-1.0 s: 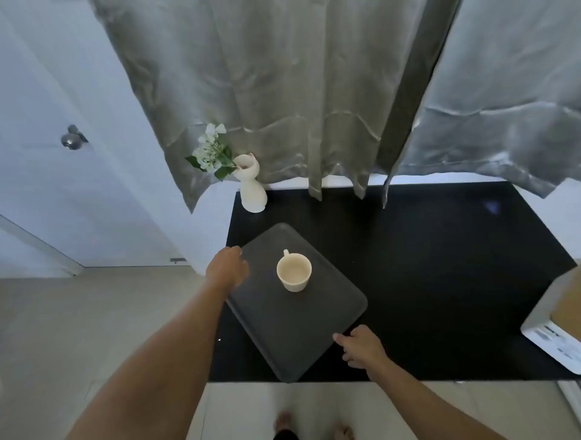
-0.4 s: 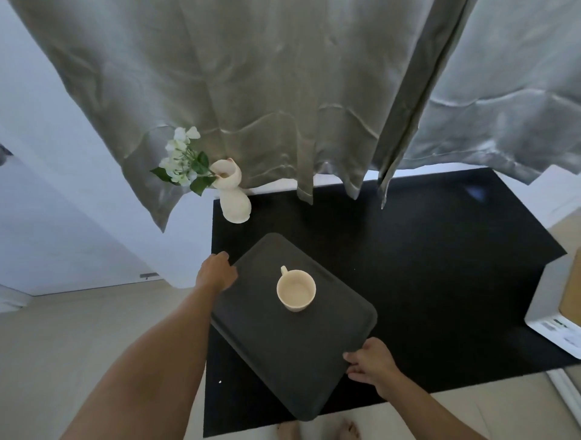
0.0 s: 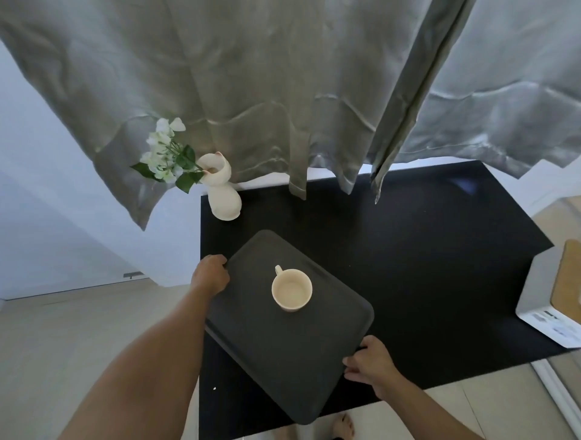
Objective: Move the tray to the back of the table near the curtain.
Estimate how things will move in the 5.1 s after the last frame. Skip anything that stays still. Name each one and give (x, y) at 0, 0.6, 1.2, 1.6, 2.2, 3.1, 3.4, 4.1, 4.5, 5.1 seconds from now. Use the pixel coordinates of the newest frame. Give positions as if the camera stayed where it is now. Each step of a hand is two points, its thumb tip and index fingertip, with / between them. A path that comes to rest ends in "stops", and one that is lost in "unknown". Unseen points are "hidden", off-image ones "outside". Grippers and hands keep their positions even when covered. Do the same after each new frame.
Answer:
dark gray tray with cream cup: (287, 322) (288, 311) (308, 289) (325, 264) (324, 235) (322, 218) stops
left hand: (222, 270)/(228, 265) (216, 272)/(226, 266) (225, 283)/(233, 271) (248, 275)/(249, 262) (257, 251)/(250, 235) (262, 230)/(259, 219) (264, 226)/(261, 216) (263, 226)/(262, 219) (280, 225)/(271, 222) (373, 245)/(357, 239)
right hand: (346, 363)/(350, 347) (361, 342)/(361, 324) (389, 297)/(382, 273) (403, 264)/(388, 250) (387, 228)/(375, 218) (382, 214)/(369, 205) (382, 214)/(370, 203) (380, 214)/(370, 203) (386, 210)/(386, 197) (457, 222)/(454, 206)

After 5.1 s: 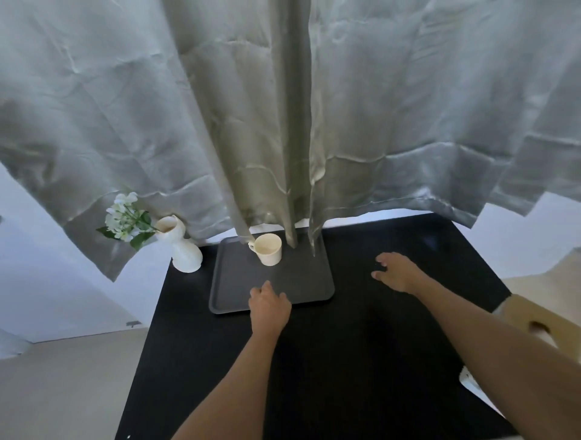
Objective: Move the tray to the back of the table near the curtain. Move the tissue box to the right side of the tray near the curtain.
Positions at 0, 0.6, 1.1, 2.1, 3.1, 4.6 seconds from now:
white tissue box with wooden lid: (536, 340) (536, 340) (503, 351) (442, 318) (375, 248) (353, 229)
left hand: (282, 295)/(272, 290) (402, 348)/(370, 326) (504, 378)/(459, 368) (444, 344)/(414, 324) (351, 256)/(348, 239) (331, 229)/(329, 214)
right hand: (373, 274)/(377, 258) (510, 306)/(514, 291) (560, 306)/(553, 296) (511, 306)/(497, 288) (417, 240)/(413, 225) (386, 217)/(387, 206)

